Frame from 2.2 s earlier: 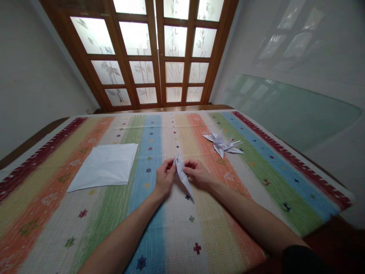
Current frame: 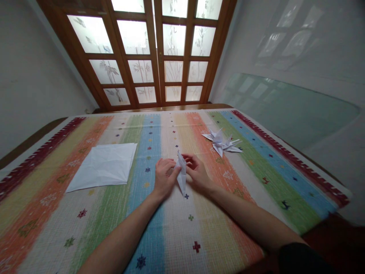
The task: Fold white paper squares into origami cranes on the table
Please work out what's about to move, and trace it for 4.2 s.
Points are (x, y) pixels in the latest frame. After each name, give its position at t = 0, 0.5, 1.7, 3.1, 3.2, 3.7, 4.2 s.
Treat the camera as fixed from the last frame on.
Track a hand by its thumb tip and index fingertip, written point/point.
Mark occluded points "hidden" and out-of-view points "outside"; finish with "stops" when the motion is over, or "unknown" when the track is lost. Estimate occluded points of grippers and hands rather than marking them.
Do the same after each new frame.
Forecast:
white origami paper (crane / creased sheet): (181, 169) (182, 172) (182, 166) (178, 163) (178, 163) (177, 162) (181, 163)
left hand: (180, 166)/(180, 169) (181, 169)/(182, 174) (177, 167)/(178, 162) (180, 170)/(172, 158) (176, 165)/(173, 161) (171, 161)/(169, 163) (168, 172)/(174, 155)
right hand: (181, 166)/(181, 157) (185, 168)/(187, 165) (182, 167)/(184, 163) (186, 165)/(180, 160) (187, 165)/(182, 160) (182, 169)/(185, 155) (188, 162)/(193, 153)

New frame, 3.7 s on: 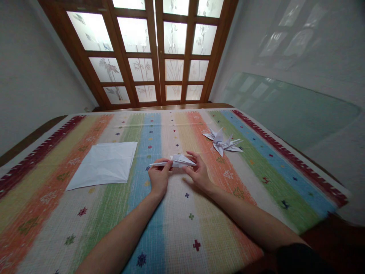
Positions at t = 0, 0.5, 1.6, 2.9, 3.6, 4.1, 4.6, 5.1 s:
white origami paper (crane / creased sheet): (177, 161) (181, 162) (182, 162) (181, 160) (182, 163) (181, 161) (186, 164) (184, 169)
left hand: (171, 160)/(169, 162) (169, 171)/(174, 154) (181, 166)/(177, 166) (183, 170)/(179, 163) (183, 171)/(183, 165) (178, 163)/(174, 163) (175, 168)/(175, 170) (180, 172)/(183, 162)
right hand: (182, 168)/(186, 154) (188, 161)/(193, 153) (180, 167)/(183, 159) (182, 164)/(185, 163) (182, 167)/(186, 163) (182, 166)/(188, 158) (183, 165)/(187, 166) (186, 169)/(184, 173)

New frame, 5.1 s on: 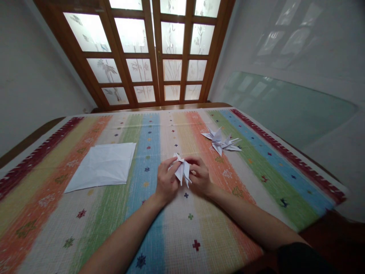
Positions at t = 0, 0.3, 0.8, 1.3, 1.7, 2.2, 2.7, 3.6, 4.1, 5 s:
white origami paper (crane / creased sheet): (183, 169) (182, 168) (178, 160) (179, 164) (181, 161) (178, 167) (179, 167) (177, 166) (177, 166) (180, 167)
left hand: (179, 172)/(182, 163) (185, 179)/(180, 165) (173, 163)/(177, 166) (181, 166)/(177, 164) (181, 168)/(172, 163) (177, 163)/(177, 165) (181, 168)/(182, 164) (177, 164)/(178, 161) (177, 163)/(175, 162) (182, 169)/(172, 161)
right hand: (185, 170)/(183, 173) (187, 171)/(183, 170) (185, 165)/(184, 164) (185, 162)/(186, 159) (184, 164)/(187, 164) (185, 165)/(178, 165) (180, 170)/(181, 160) (181, 170)/(180, 171) (179, 172)/(178, 166) (180, 170)/(183, 153)

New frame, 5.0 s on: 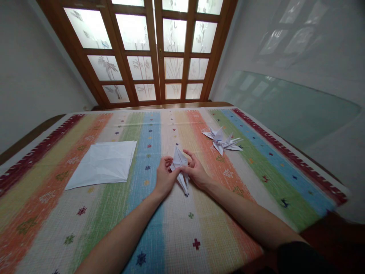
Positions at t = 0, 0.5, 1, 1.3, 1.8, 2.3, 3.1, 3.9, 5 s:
left hand: (182, 168)/(173, 160) (182, 168)/(180, 166) (178, 168)/(172, 168) (177, 166)/(172, 163) (176, 165)/(172, 163) (176, 164)/(173, 157) (177, 166)/(170, 155) (180, 166)/(173, 155) (178, 166)/(181, 165)
right hand: (181, 168)/(183, 152) (184, 165)/(182, 161) (185, 161)/(187, 161) (185, 159)/(189, 157) (185, 164)/(188, 162) (186, 162)/(186, 157) (181, 166)/(183, 161) (185, 161)/(191, 153) (184, 162)/(185, 151)

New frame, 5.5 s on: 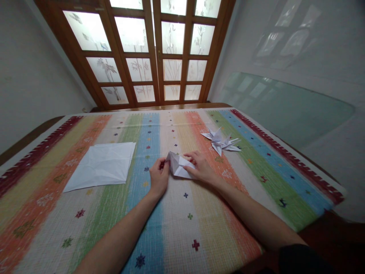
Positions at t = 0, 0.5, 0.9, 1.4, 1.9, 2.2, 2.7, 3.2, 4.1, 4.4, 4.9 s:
white origami paper (crane / creased sheet): (180, 166) (181, 167) (184, 163) (189, 162) (185, 165) (179, 170) (176, 172) (175, 172) (175, 170) (183, 164) (161, 160)
left hand: (169, 160)/(170, 160) (170, 165)/(168, 154) (176, 170)/(181, 169) (172, 163)/(169, 166) (190, 186)/(178, 181) (166, 165)/(163, 183) (172, 182)/(169, 161) (172, 177)/(172, 160) (164, 200)/(171, 181) (153, 161)/(155, 167) (139, 155)/(137, 168)
right hand: (185, 166)/(182, 158) (186, 165)/(183, 167) (190, 161)/(192, 166) (201, 159)/(203, 163) (195, 163)/(196, 167) (198, 162)/(196, 157) (179, 184)/(174, 161) (191, 205)/(178, 181) (197, 180)/(194, 182) (207, 146)/(203, 147) (179, 159)/(181, 159)

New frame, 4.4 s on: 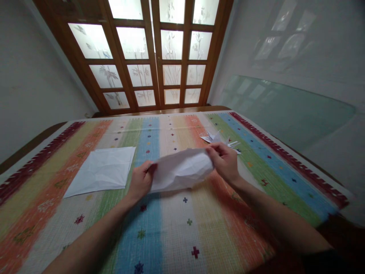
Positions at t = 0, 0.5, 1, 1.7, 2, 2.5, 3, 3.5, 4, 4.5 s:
white origami paper (crane / creased sheet): (181, 169) (160, 165) (133, 166) (105, 167) stops
white origami crane: (218, 149) (218, 149) (218, 149) (219, 147) (215, 146) (174, 165) stops
left hand: (152, 165)/(155, 172) (138, 160)/(137, 172) unknown
right hand: (205, 150)/(202, 151) (178, 163)/(181, 163) (196, 165)/(199, 163) (216, 149)/(215, 146) (214, 147)/(212, 148) (180, 162)/(179, 159) (177, 164)/(179, 168) (174, 170)/(176, 168) (178, 166)/(178, 166) (174, 172)/(179, 165)

